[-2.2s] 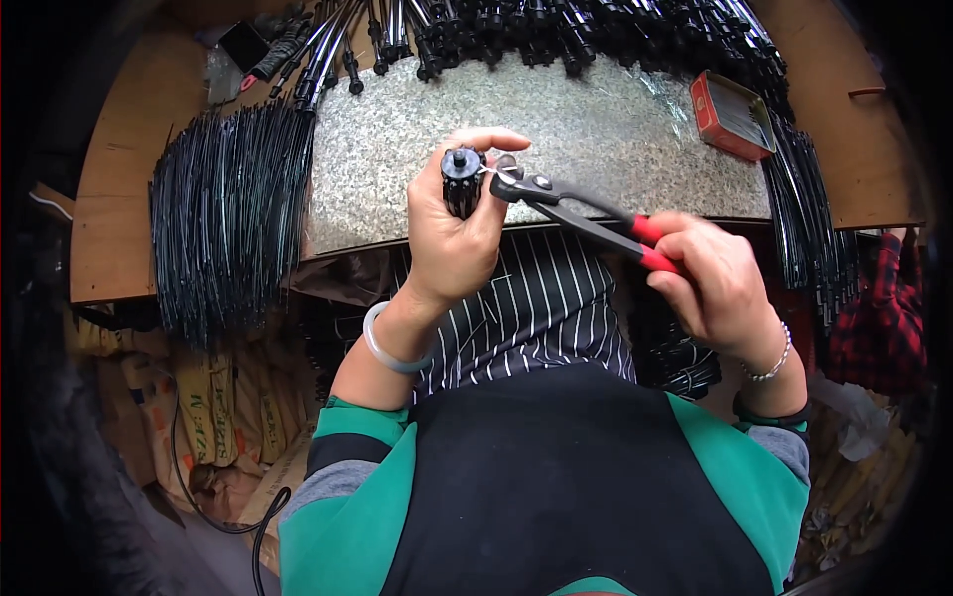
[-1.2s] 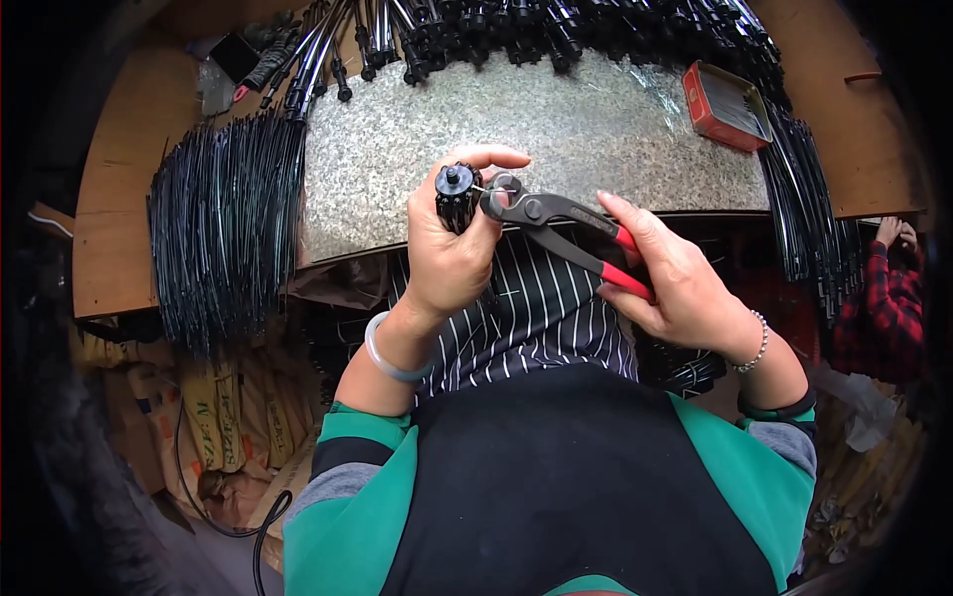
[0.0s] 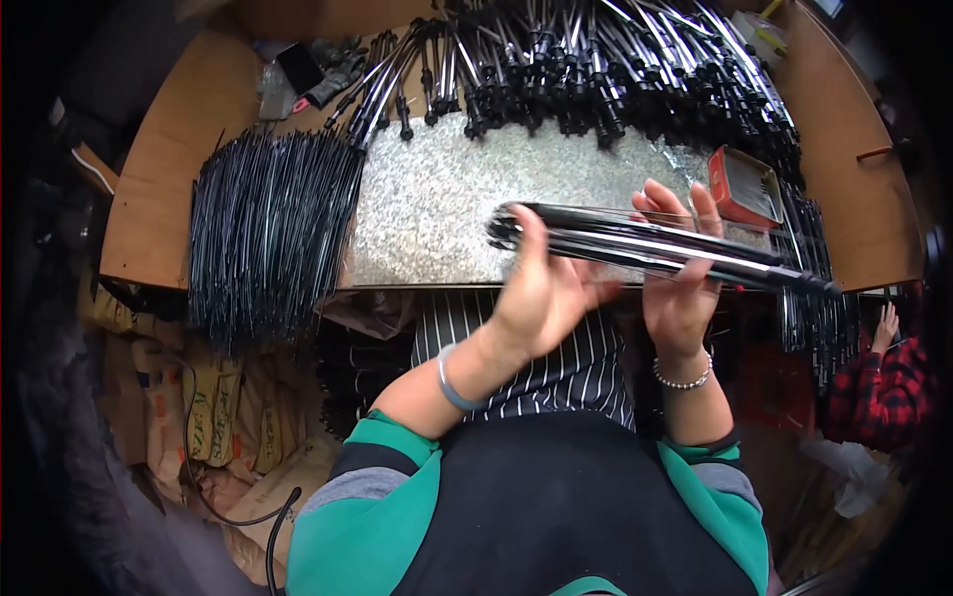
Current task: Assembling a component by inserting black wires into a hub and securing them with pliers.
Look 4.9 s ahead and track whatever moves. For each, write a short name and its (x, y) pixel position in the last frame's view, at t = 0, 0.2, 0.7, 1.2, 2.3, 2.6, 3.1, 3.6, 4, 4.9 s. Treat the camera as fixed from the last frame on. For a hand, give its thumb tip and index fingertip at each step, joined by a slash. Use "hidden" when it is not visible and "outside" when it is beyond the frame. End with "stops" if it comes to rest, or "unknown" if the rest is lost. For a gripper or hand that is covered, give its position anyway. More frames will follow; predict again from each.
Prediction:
red-handled pliers: (693, 256) (719, 246) stops
black umbrella frame assembly: (655, 249) (722, 193) (617, 122) (633, 122) (634, 145) (635, 144) (627, 158) (630, 143) (623, 131) (637, 149)
left hand: (541, 218)/(598, 235) (627, 276)/(619, 242) (643, 146)/(612, 71) (668, 128)/(647, 47) (654, 164)/(640, 89) (655, 170)/(637, 93) (652, 187)/(623, 106) (654, 166)/(618, 99) (643, 130)/(624, 75) (628, 151)/(635, 41)
right hand: (689, 262)/(692, 183) (645, 207)/(633, 167) (630, 220)/(685, 169) (628, 177)/(656, 133) (645, 201)/(653, 189) (633, 208)/(648, 165) (623, 199)/(648, 170) (627, 196)/(654, 150) (620, 183)/(662, 132) (633, 195)/(597, 142)

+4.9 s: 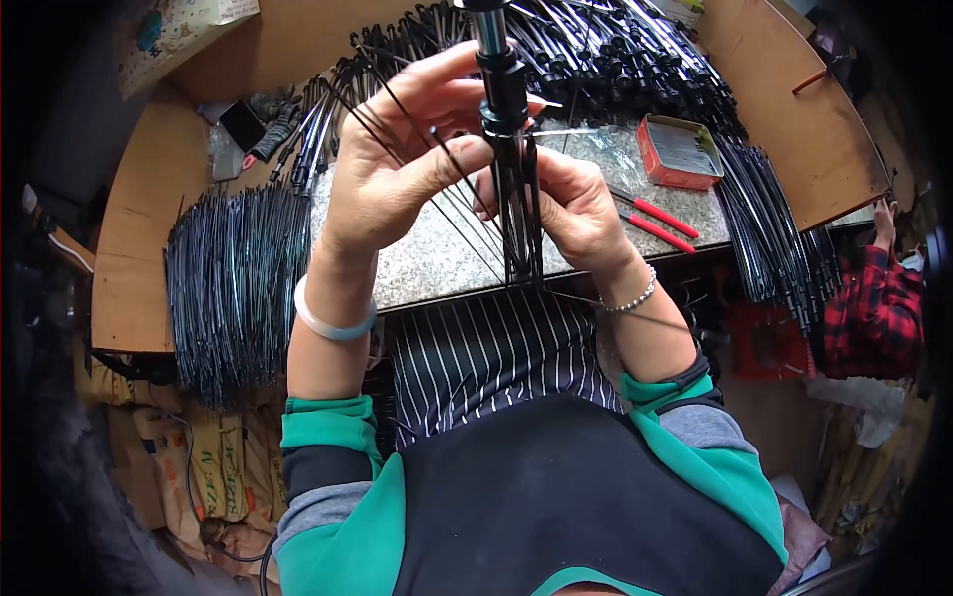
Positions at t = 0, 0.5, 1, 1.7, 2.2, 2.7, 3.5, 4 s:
black umbrella frame assembly: (509, 145) (504, 133) (504, 131) (520, 126) (507, 125) (495, 129) (461, 239) (496, 300)
left hand: (490, 151)/(480, 48) (518, 147)/(506, 71) (532, 137)/(523, 68) (513, 125)/(520, 56) (519, 124)/(519, 56) (549, 149)/(506, 57) (519, 237)/(515, 204) (530, 296)/(532, 257)
right hand: (520, 188)/(482, 148) (532, 201)/(525, 164) (523, 203)/(526, 173) (513, 203)/(528, 180) (509, 199)/(520, 180) (515, 196)/(525, 171) (508, 313)/(495, 280) (526, 301)/(532, 291)

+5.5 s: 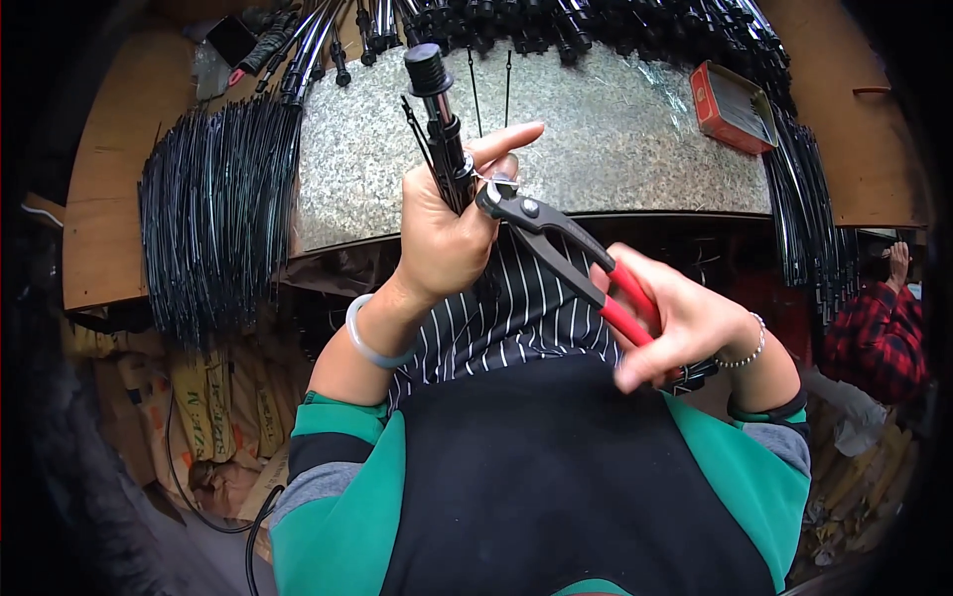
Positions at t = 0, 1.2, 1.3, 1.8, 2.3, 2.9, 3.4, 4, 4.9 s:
red-handled pliers: (573, 261) (578, 227) (586, 231) (648, 135) stops
black umbrella frame assembly: (451, 164) (469, 173) (489, 181) (573, 320) (834, 162) hidden hidden hidden hidden
bundle of black wire ribs: hidden hidden hidden hidden hidden hidden (229, 160) (178, 138) (427, 75)
left hand: (515, 169)/(536, 137) (514, 181)/(534, 155) (518, 195)/(547, 163) (603, 323)/(664, 295) (439, 161)/(435, 138) (258, 158)/(234, 162) (233, 149)/(211, 150) (184, 126)/(166, 137) (327, 153)/(311, 133)
right hand: (613, 358)/(612, 289) (615, 271)/(605, 227) (621, 274)/(634, 251) (615, 205)/(599, 159) (828, 177)/(846, 144) (716, 174)/(723, 140) (673, 183)/(685, 141) (668, 175)/(679, 136) outside/(436, 16)

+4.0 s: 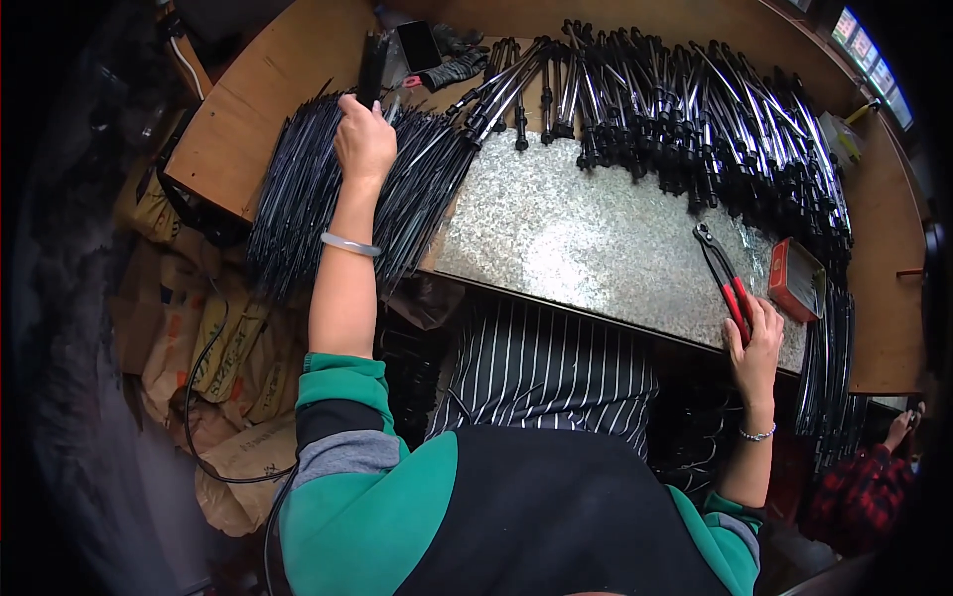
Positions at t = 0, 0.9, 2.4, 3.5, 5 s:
bundle of black wire ribs: (366, 104) (628, 194) (624, 301) (676, 281) (699, 281)
left hand: (378, 99)/(355, 96) (499, 200)/(496, 178) (606, 388)/(600, 420) (632, 452)/(635, 443) (721, 218)/(725, 80)
right hand: (734, 323)/(752, 294) (730, 172)/(677, 176) (711, 356)/(712, 336) (691, 367)/(668, 356) (695, 411)/(682, 355)

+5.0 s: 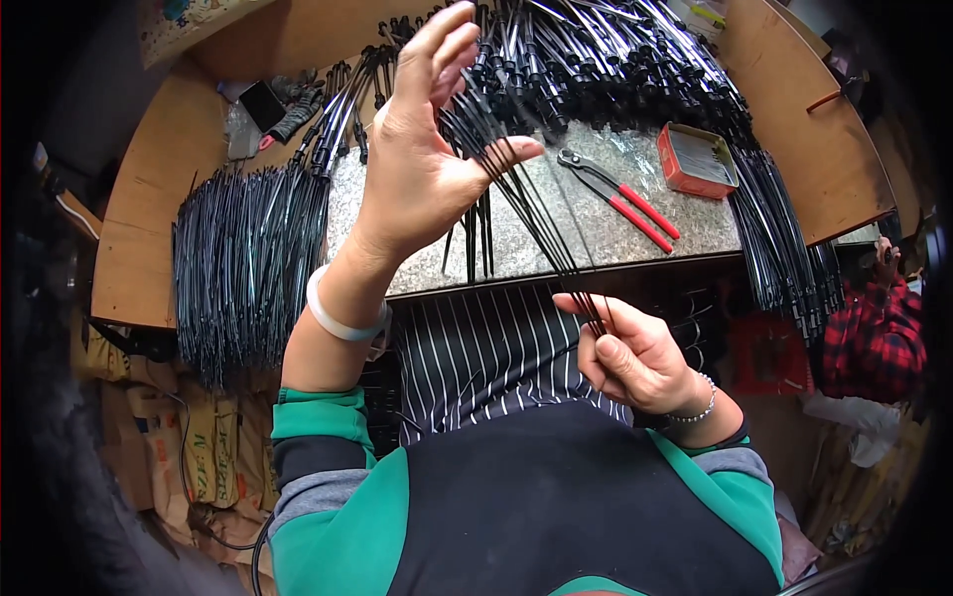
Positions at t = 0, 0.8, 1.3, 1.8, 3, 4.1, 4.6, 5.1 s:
bundle of black wire ribs: (524, 209) (550, 168) (547, 234) (553, 229) stops
thin silver wire: hidden hidden hidden hidden hidden (586, 228) (566, 233) (560, 231)
left hand: (527, 134)/(444, 4) (473, 95)/(506, 97) (554, 205)/(562, 200) (554, 230)/(558, 192) (558, 236)/(605, 230) (562, 244)/(602, 240) (570, 250)/(593, 241) (566, 255)/(586, 236)
right hand: (599, 340)/(562, 289) (652, 273)/(604, 259) (595, 307)/(592, 301) (547, 221)/(538, 203) (665, 200)/(662, 189) (608, 237)/(600, 223) (592, 247)/(575, 225) (583, 251)/(565, 224)

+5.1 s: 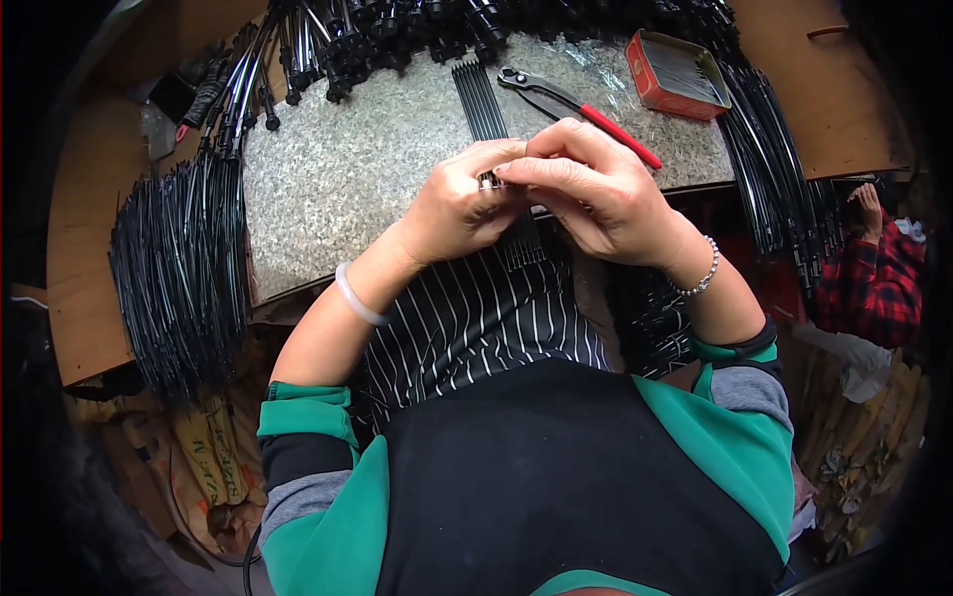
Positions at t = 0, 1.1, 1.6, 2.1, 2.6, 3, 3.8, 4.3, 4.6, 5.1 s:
bundle of black wire ribs: (497, 173) (515, 231) (446, 311) (438, 316) (439, 320) (439, 327) (558, 240) (542, 207) (568, 202) (560, 204)
thin silver wire: (500, 179) (572, 325) (390, 443) (370, 443) (358, 442) (363, 448) (558, 175) (517, 124) (553, 114) (559, 110)
thin silver wire: hidden hidden (527, 192) (517, 192) (509, 199) (504, 202) hidden hidden hidden hidden
metal shaft with black hub: hidden hidden hidden hidden hidden hidden hidden (234, 95) (231, 79) (442, 269)
left hand: (517, 199)/(539, 176) (524, 284)/(563, 231) (460, 396)/(482, 327) (446, 400)/(467, 325) (436, 411)/(461, 336) (442, 410)/(463, 346) (555, 342)/(559, 266) (222, 105)/(214, 106) (219, 99)/(240, 105) (410, 262)/(456, 233)
right hand: (535, 199)/(504, 170) (700, 56)/(704, 53) (563, 210)/(549, 191) (559, 219)/(540, 198) (553, 222)/(529, 202) (548, 223)/(527, 203) (497, 308)/(476, 247) (510, 253)/(491, 250) (537, 240)/(514, 241) (544, 240)/(519, 236)

